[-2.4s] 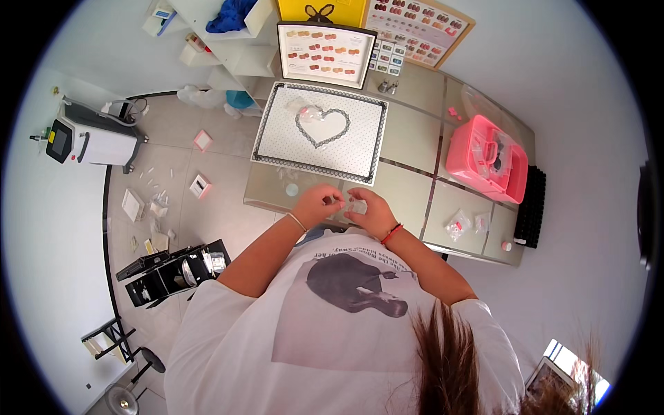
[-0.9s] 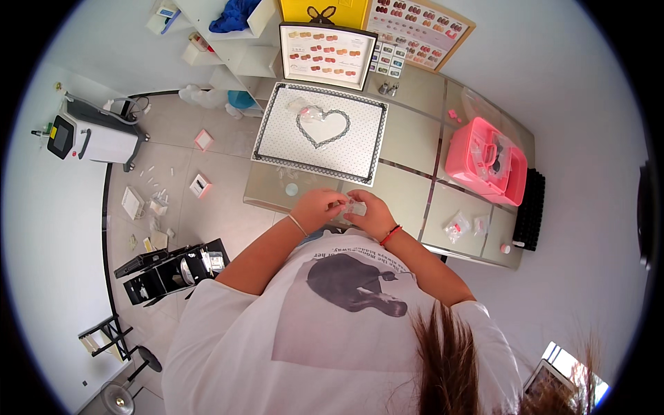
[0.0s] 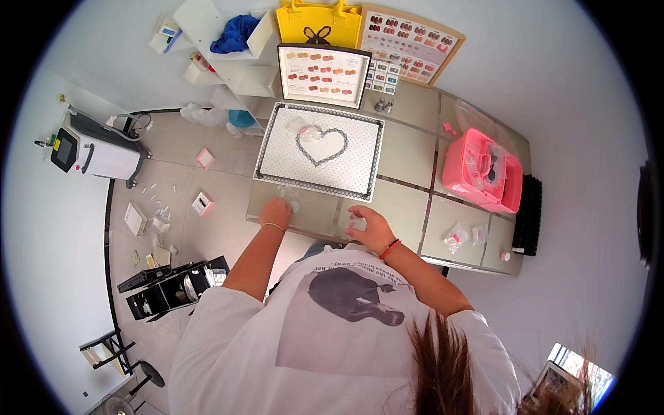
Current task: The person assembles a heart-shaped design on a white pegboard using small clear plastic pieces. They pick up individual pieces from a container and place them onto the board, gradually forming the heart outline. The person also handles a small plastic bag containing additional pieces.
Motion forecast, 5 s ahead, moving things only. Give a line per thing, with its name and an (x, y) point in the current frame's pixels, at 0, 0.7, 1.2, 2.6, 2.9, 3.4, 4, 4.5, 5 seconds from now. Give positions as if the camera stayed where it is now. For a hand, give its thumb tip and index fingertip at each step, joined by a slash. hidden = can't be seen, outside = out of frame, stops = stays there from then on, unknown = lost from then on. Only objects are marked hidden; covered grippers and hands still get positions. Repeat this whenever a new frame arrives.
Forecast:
small clear plastic container: (356, 222) (350, 228) (361, 246) (333, 237) (314, 221) (310, 226) stops
left hand: (290, 207)/(283, 207) (340, 225)/(340, 221) (350, 236)/(339, 237) (275, 192)/(277, 184) (277, 187)/(283, 181) (282, 187)/(281, 184) (308, 218)/(310, 216) (305, 217)/(306, 216) (305, 220)/(313, 220)
right hand: (347, 231)/(350, 211) (343, 237)/(345, 215) (355, 253)/(357, 231) (321, 243)/(337, 225) (302, 227)/(320, 211) (298, 228)/(318, 216) stops

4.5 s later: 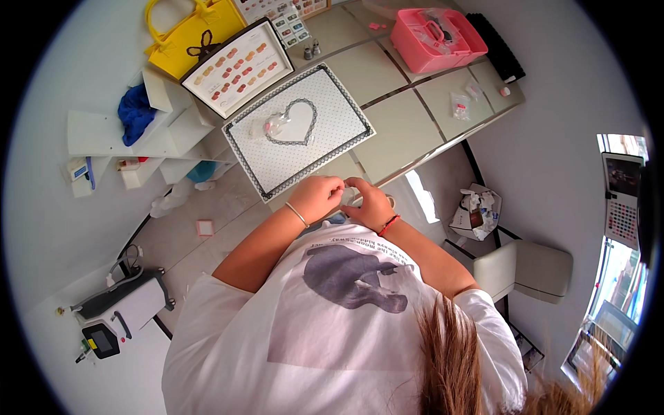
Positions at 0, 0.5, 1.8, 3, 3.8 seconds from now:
left hand: (340, 193)/(340, 191) (343, 195)/(348, 189) (319, 184)/(319, 184) (342, 192)/(344, 187) (343, 194)/(344, 189)

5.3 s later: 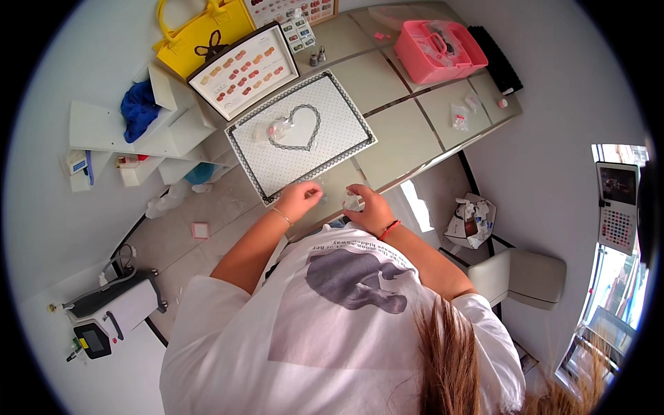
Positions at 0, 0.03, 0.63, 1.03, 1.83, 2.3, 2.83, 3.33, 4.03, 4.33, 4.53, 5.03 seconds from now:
left hand: (320, 196)/(321, 195) (327, 197)/(327, 194) (316, 188)/(317, 179) (295, 192)/(297, 181) (332, 199)/(333, 187) (301, 194)/(302, 187) (308, 179)/(310, 181) (339, 197)/(335, 196) (341, 195)/(342, 195) (331, 185)/(332, 188) (323, 175)/(324, 178) (296, 164)/(296, 168)

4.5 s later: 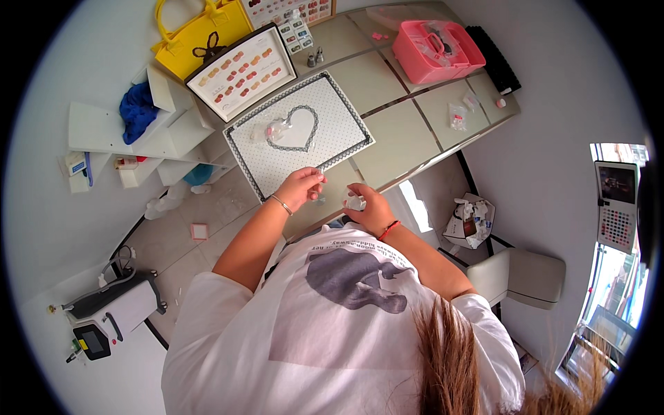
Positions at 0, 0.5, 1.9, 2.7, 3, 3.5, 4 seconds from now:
left hand: (320, 176)/(322, 179) (294, 165)/(294, 169) (287, 161)/(290, 163) (343, 198)/(341, 190) (342, 200)/(345, 194) (320, 181)/(320, 174) (293, 175)/(291, 174)

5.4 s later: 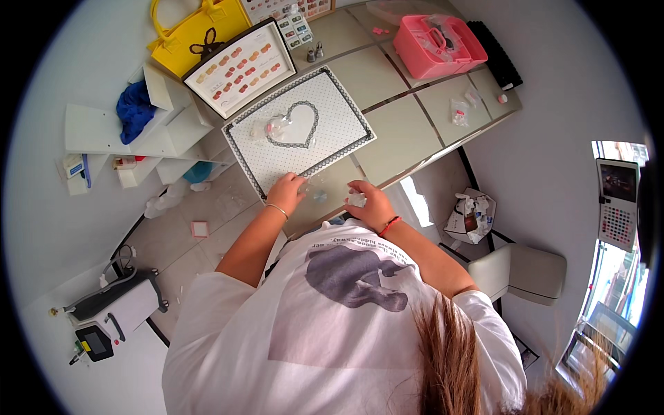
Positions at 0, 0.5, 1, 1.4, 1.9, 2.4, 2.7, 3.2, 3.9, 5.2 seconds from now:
left hand: (302, 194)/(303, 185) (303, 183)/(304, 179) (327, 177)/(331, 176) (338, 183)/(339, 183) (341, 190)/(341, 189) (304, 187)/(304, 180) (304, 188)/(303, 185) (334, 190)/(334, 187) (301, 192)/(302, 189) (307, 192)/(307, 189)

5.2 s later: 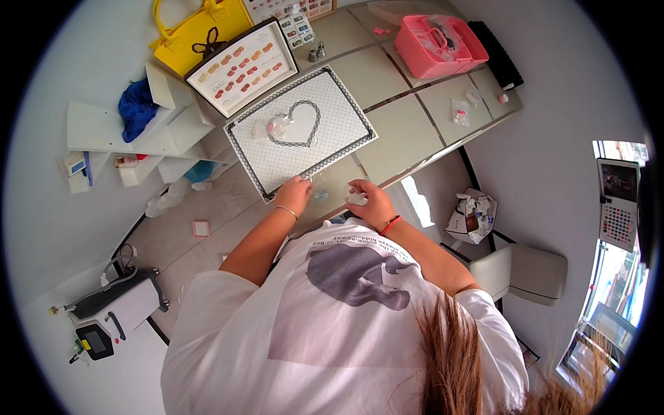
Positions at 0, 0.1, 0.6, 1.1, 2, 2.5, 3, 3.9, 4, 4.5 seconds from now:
left hand: (309, 192)/(309, 188) (311, 190)/(311, 187) (337, 187)/(340, 185) (341, 194)/(341, 190) (335, 191)/(336, 187) (317, 185)/(316, 182) (326, 190)/(326, 188) (312, 179)/(314, 171) (312, 179)/(314, 172) (339, 186)/(341, 183)

